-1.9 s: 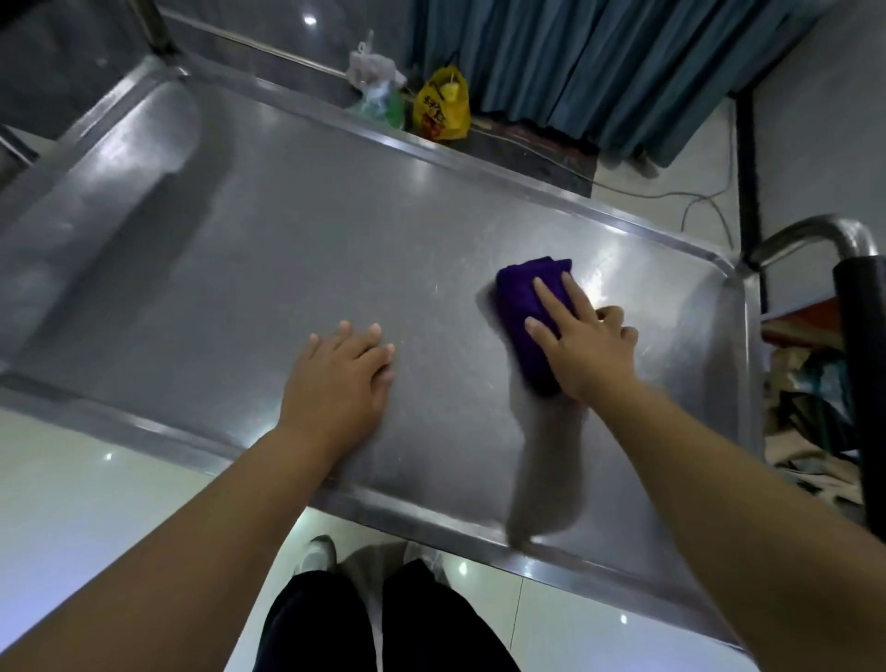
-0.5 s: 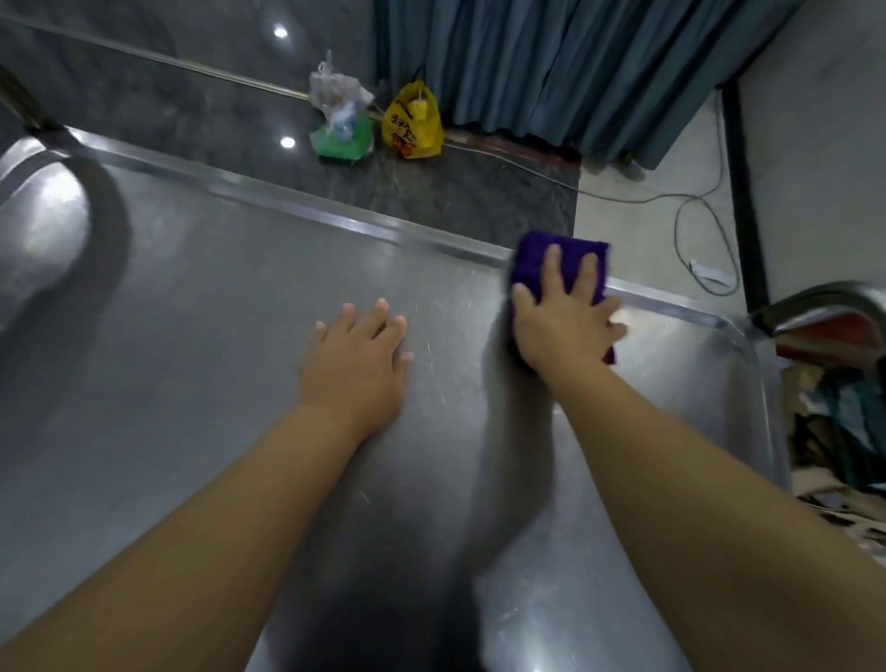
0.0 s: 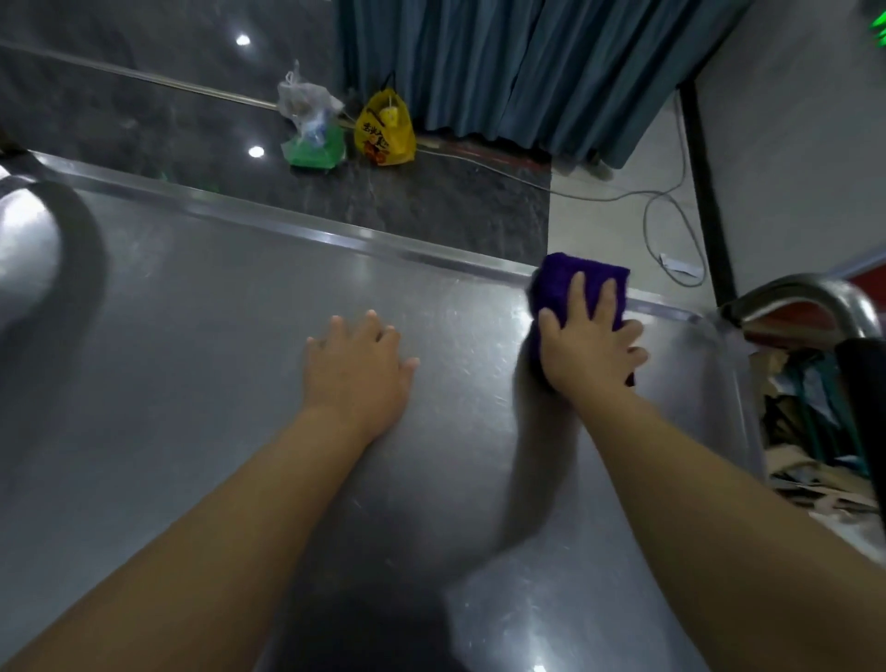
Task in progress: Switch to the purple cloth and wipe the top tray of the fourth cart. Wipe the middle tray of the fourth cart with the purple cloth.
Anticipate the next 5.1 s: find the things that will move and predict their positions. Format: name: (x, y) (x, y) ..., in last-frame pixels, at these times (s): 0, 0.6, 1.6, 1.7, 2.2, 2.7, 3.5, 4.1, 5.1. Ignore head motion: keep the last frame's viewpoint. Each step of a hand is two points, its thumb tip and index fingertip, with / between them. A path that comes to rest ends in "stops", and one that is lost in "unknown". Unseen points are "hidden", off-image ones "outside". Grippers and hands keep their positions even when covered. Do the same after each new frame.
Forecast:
purple cloth: (577, 308) (646, 332) (677, 407) (643, 421) (648, 490) (712, 521) (679, 649) outside outside
left hand: (409, 355)/(385, 333) (511, 361)/(487, 340) (513, 430)/(509, 375) (512, 442)/(511, 382) (512, 443)/(507, 384) (524, 560)/(523, 499) (508, 588)/(509, 517) outside/(407, 651) outside
right hand: (547, 309)/(582, 273) (616, 331)/(651, 298) (646, 403)/(690, 373) (613, 424)/(649, 383) (612, 505)/(652, 457) (683, 524)/(725, 486) outside/(691, 607) outside outside

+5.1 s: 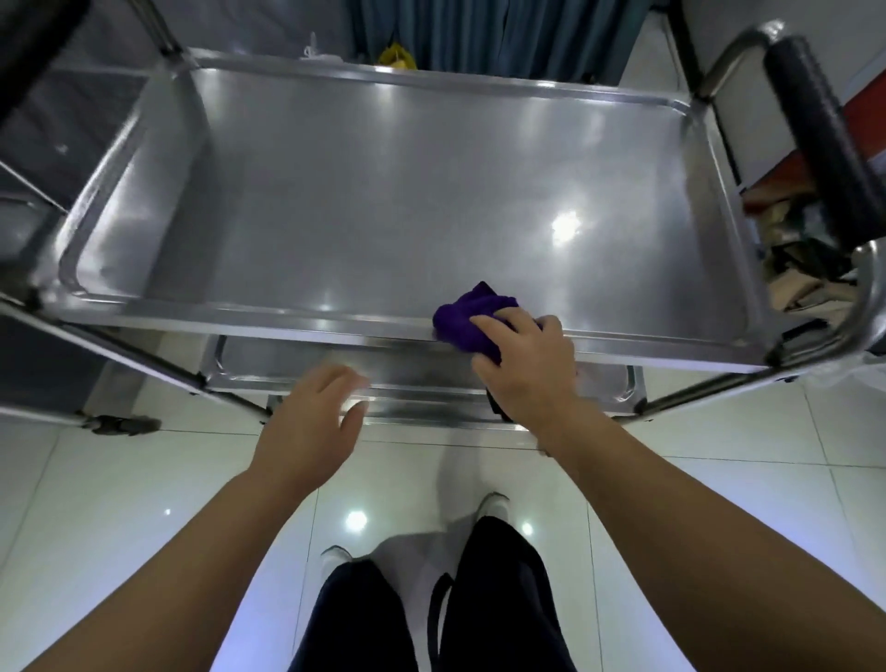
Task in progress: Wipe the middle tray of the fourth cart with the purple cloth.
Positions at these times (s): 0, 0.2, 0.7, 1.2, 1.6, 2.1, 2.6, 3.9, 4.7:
purple cloth: (476, 324) (385, 374) (332, 422) (272, 348) (221, 367) (206, 358) (212, 345) (292, 376) (359, 332)
left hand: (360, 404)/(363, 382) (269, 454)/(280, 431) (211, 469)/(219, 455) (187, 390)/(140, 376) (185, 373)/(131, 358) (181, 381)/(124, 369) (180, 384)/(122, 387) (240, 377)/(242, 374) (251, 369)/(252, 365)
right hand: (478, 352)/(477, 317) (391, 402)/(385, 363) (332, 429)/(331, 401) (276, 355)/(269, 331) (227, 381)/(209, 356) (213, 368)/(190, 352) (216, 352)/(197, 335) (298, 385)/(284, 369) (346, 337)/(349, 313)

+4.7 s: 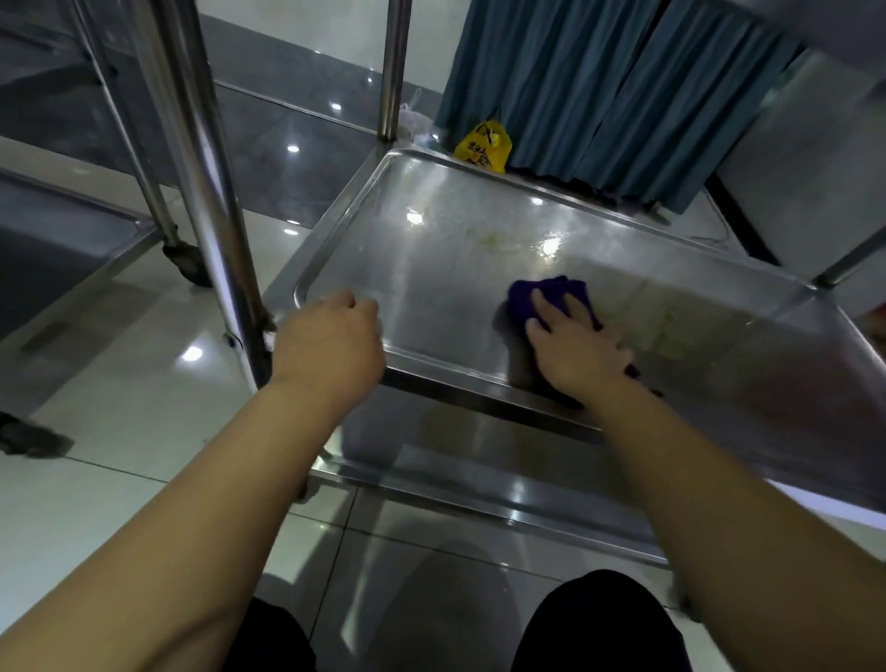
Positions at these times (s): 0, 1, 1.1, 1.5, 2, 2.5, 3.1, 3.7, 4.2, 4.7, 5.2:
purple cloth: (550, 316) (510, 254) (458, 257) (594, 318) (601, 337) (682, 336) (610, 314) (720, 386) (730, 421) (786, 404) (792, 346)
left hand: (369, 320)/(364, 319) (418, 320)/(409, 328) (415, 323)/(408, 328) (411, 329)/(405, 332) (420, 345)/(419, 331) (512, 351)/(485, 346) (501, 347)/(477, 354) (637, 397)/(626, 393) (623, 401)/(611, 393) (638, 394)/(620, 390) (698, 398)/(674, 388)
right hand: (529, 316)/(532, 285) (491, 253)/(497, 236) (451, 267)/(451, 240) (573, 323)/(588, 296) (579, 339)/(594, 311) (662, 335)/(670, 313) (603, 326)/(593, 296) (733, 411)/(719, 370) (748, 444)/(723, 411) (798, 419)/(779, 384) (787, 357)/(777, 336)

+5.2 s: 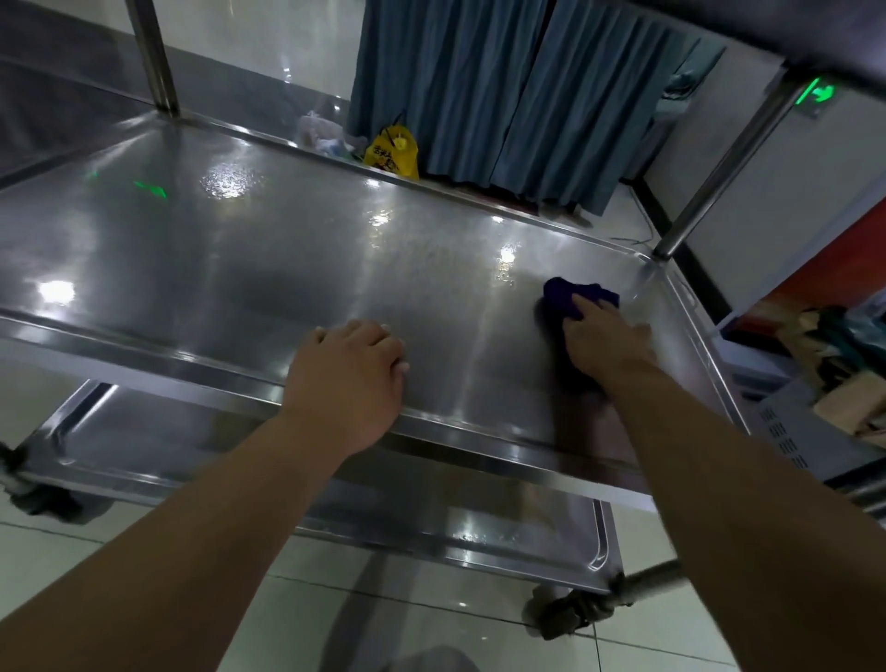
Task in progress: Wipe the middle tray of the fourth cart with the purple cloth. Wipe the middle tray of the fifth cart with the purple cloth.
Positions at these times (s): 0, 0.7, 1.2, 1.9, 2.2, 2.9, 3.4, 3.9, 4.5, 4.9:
purple cloth: (579, 310) (531, 320) (576, 385) (690, 410) (624, 326) (605, 335) (613, 390) (656, 494) hidden hidden
left hand: (402, 358)/(398, 353) (398, 353)/(384, 354) (494, 389)/(489, 374) (506, 382)/(494, 378) (507, 382)/(496, 377) (511, 383)/(498, 378) (501, 389)/(497, 377) (524, 412)/(511, 415) unknown
right hand: (569, 322)/(570, 301) (527, 333)/(523, 302) (583, 407)/(570, 368) (700, 433)/(693, 393) (609, 341)/(607, 316) (616, 350)/(612, 318) (608, 409)/(621, 376) (676, 487)/(657, 476) unknown

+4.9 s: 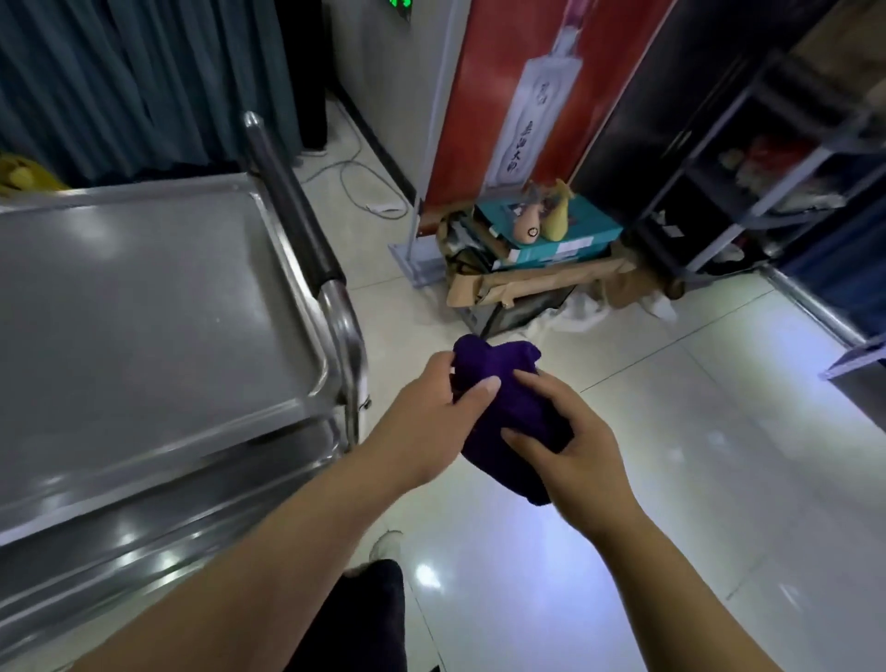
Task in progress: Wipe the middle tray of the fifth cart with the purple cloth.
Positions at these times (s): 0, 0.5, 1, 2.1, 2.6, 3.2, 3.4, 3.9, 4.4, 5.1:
purple cloth: (509, 413) (617, 237) (579, 153) (294, 31) (199, 35) (35, 67) (28, 105) (108, 207) (239, 294) (280, 309)
left hand: (493, 373)/(480, 357) (623, 208)/(628, 191) (571, 164)/(571, 156) (275, 30)/(267, 6) (203, 76)/(196, 73) (101, 130)/(97, 150) (118, 150)/(121, 166) (225, 206)/(239, 216) (270, 246)/(281, 233) (272, 250)/(294, 232)
right hand: (501, 437)/(511, 372) (619, 229)/(637, 208) (572, 139)/(576, 120) (290, 39)/(278, 20) (198, 40)/(177, 26) (47, 74)/(16, 69) (39, 107)/(19, 109) (108, 210)/(114, 215) (244, 282)/(259, 300) (290, 299)/(304, 311)

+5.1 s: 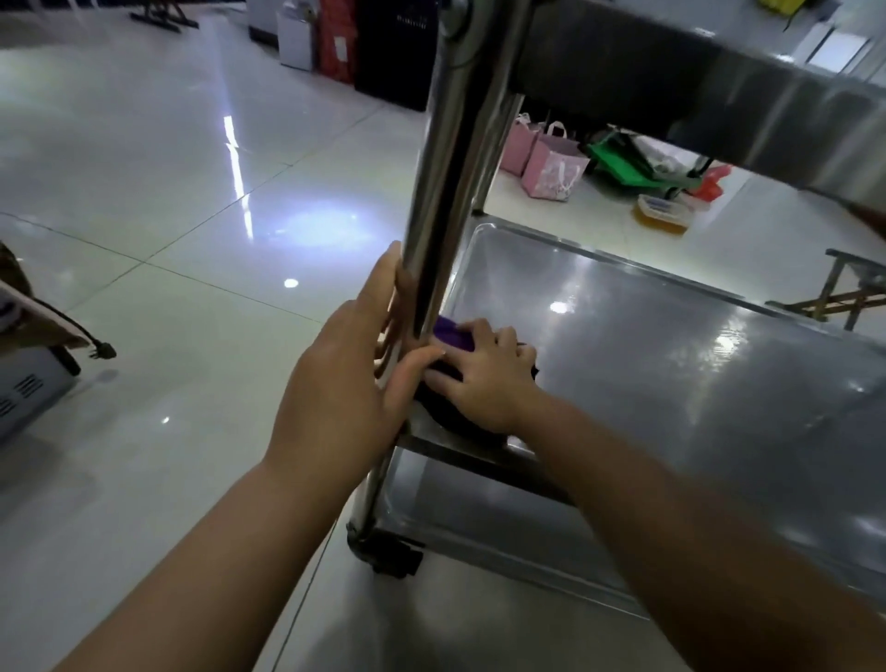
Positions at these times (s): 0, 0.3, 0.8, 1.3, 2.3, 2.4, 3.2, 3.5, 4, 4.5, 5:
purple cloth: (457, 360) (508, 317) (552, 380) (611, 415) (607, 405) (664, 371) (703, 486) (793, 433) (821, 430) outside outside
left hand: (438, 348)/(394, 242) (443, 349)/(399, 244) (444, 352)/(411, 263) (434, 348)/(394, 266) (553, 468)/(527, 460) (553, 469)/(527, 461) (652, 500)/(623, 490) (665, 497)/(630, 487) (729, 508)/(695, 510) (765, 518)/(738, 513) (832, 530)/(805, 514)
right hand: (424, 368)/(422, 326) (499, 308)/(517, 286) (548, 374)/(565, 341) (607, 398)/(628, 367) (622, 406)/(604, 365) (671, 369)/(666, 342) (722, 513)/(693, 455) (785, 430)/(791, 398) (808, 435)/(808, 401) (879, 466)/(882, 430) outside

